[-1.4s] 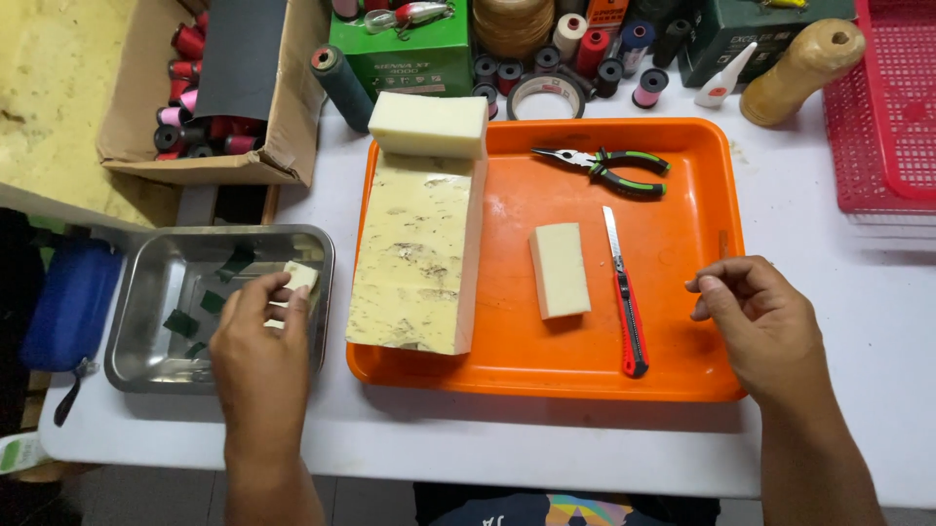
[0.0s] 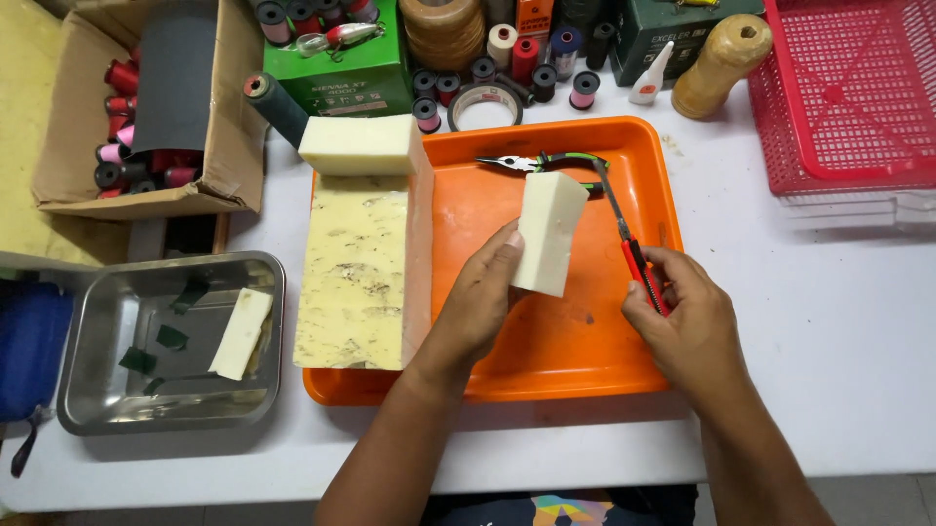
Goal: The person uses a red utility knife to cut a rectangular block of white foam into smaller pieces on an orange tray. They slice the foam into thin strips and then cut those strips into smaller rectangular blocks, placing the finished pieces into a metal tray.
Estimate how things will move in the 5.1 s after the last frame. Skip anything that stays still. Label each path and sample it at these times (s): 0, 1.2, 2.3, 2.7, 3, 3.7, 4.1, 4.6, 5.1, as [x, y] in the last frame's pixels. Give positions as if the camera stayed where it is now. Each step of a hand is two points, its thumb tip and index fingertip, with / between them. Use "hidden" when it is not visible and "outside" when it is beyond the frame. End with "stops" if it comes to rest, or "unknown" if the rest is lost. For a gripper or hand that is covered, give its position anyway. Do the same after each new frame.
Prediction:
red utility knife: [632, 251] [636, 232] [593, 282] [574, 265] [573, 262] [567, 260] [568, 261] [546, 264] [547, 263]
white foam block: [547, 234] [552, 261] [544, 254] [534, 246] [533, 241] [530, 238] [529, 240] [532, 235] [533, 234]
left hand: [512, 240]/[538, 214] [539, 278]/[526, 251] [510, 298]/[499, 229] [507, 291]/[488, 226] [507, 287]/[488, 221] [528, 279]/[502, 205] [523, 282]/[484, 233] [521, 271]/[490, 236] [519, 271]/[489, 234]
right hand: [635, 288]/[641, 255] [624, 263]/[617, 232] [602, 321]/[611, 298] [595, 317]/[580, 266] [596, 318]/[577, 263] [591, 317]/[574, 263] [588, 315]/[575, 265] [566, 319]/[553, 269] [570, 318]/[554, 268]

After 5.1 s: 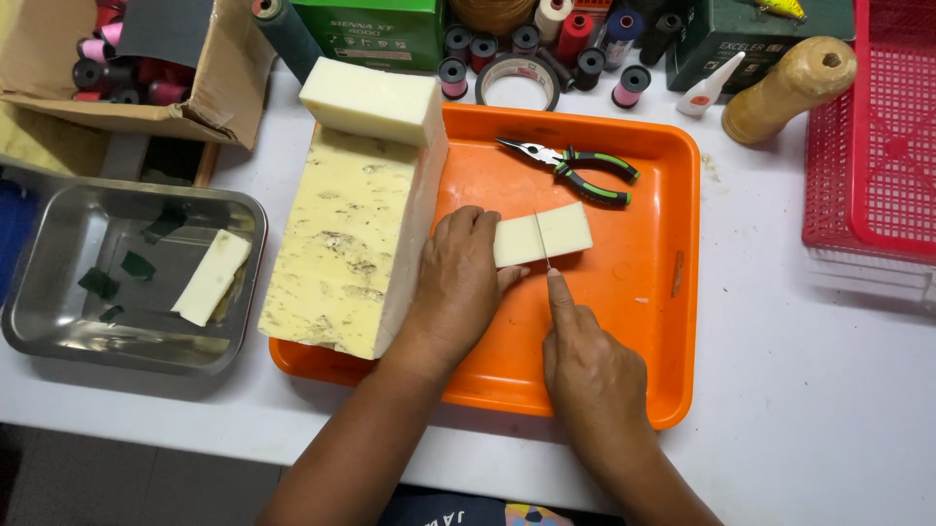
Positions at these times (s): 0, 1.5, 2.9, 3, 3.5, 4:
left hand: [518, 271]/[495, 227] [528, 268]/[532, 217] [525, 272]/[504, 194] [528, 264]/[535, 211] [531, 264]/[545, 224] [532, 266]/[544, 218]

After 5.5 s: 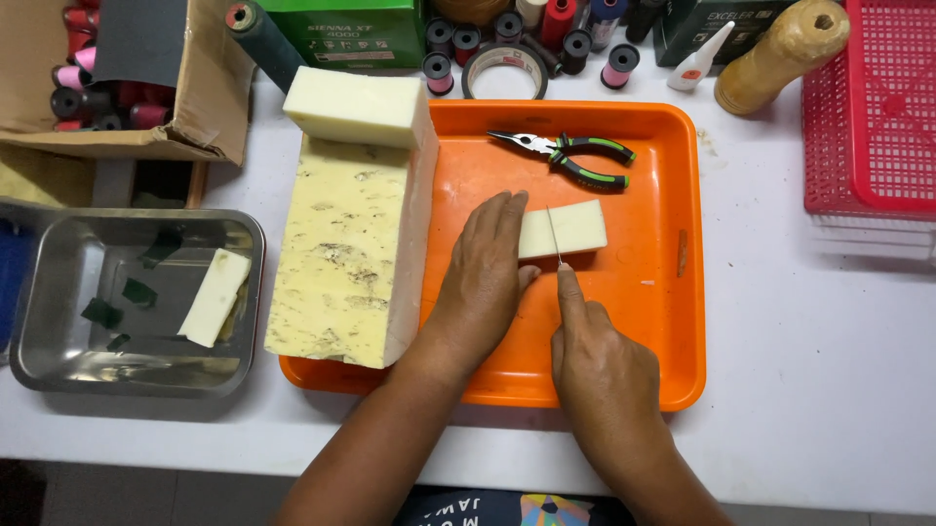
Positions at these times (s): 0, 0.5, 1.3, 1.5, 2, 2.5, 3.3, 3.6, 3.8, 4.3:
left hand: [532, 273]/[524, 195] [538, 257]/[545, 218] [535, 255]/[548, 222] [534, 259]/[540, 213] [538, 257]/[543, 224] [535, 268]/[544, 216] [544, 263]/[550, 222] [536, 262]/[537, 199] [531, 269]/[499, 183] [544, 260]/[526, 199]

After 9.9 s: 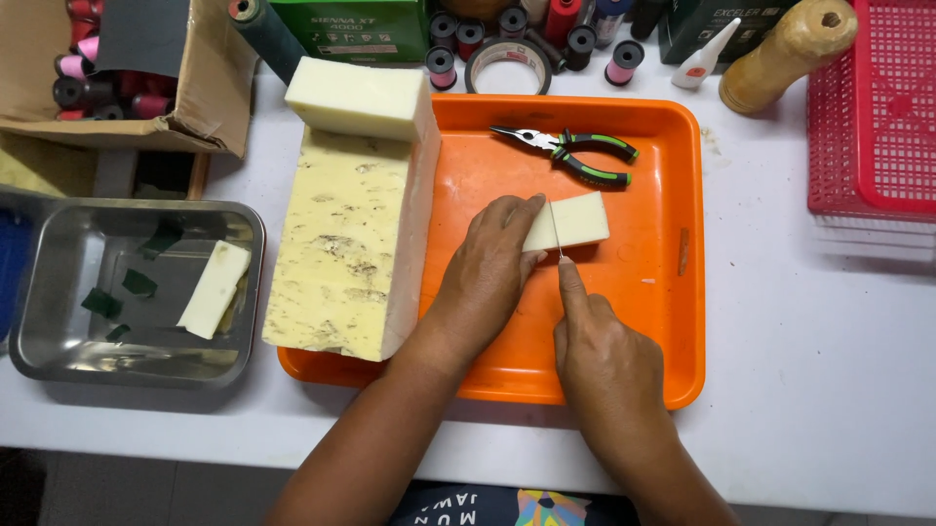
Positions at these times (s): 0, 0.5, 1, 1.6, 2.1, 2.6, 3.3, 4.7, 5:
left hand: [539, 254]/[542, 200] [536, 256]/[539, 199] [536, 255]/[543, 210] [541, 254]/[545, 213] [540, 254]/[540, 212] [530, 252]/[540, 220] [527, 251]/[537, 216] stops

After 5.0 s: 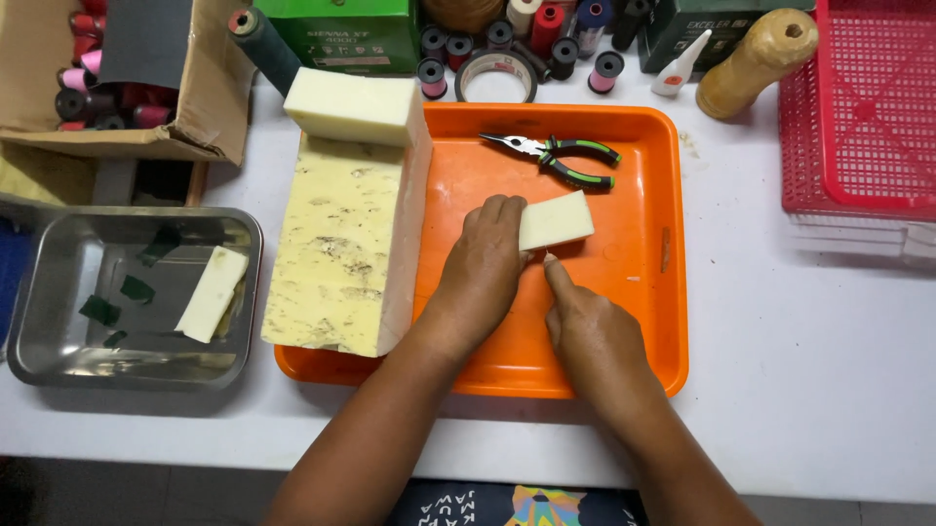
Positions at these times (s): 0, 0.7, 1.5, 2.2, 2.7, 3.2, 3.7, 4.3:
red utility knife: [547, 256] [550, 256] [555, 259] [557, 260] [564, 273] [627, 248] [633, 250] [669, 249]
white foam block: [544, 224] [547, 222] [523, 226] [520, 227] [506, 212] [506, 222] [508, 226] [497, 218]
left hand: [527, 256]/[526, 209] [528, 256]/[525, 209] [527, 254]/[519, 203] [522, 258]/[512, 209] [521, 227]/[490, 176] [516, 247]/[497, 185] [526, 239]/[487, 185] [565, 253]/[554, 194]
right hand: [566, 301]/[551, 260] [568, 302]/[551, 265] [570, 298]/[557, 257] [575, 308]/[559, 269] [577, 309]/[563, 261] [627, 295]/[634, 255] [632, 294]/[637, 261] [671, 291]/[672, 263]

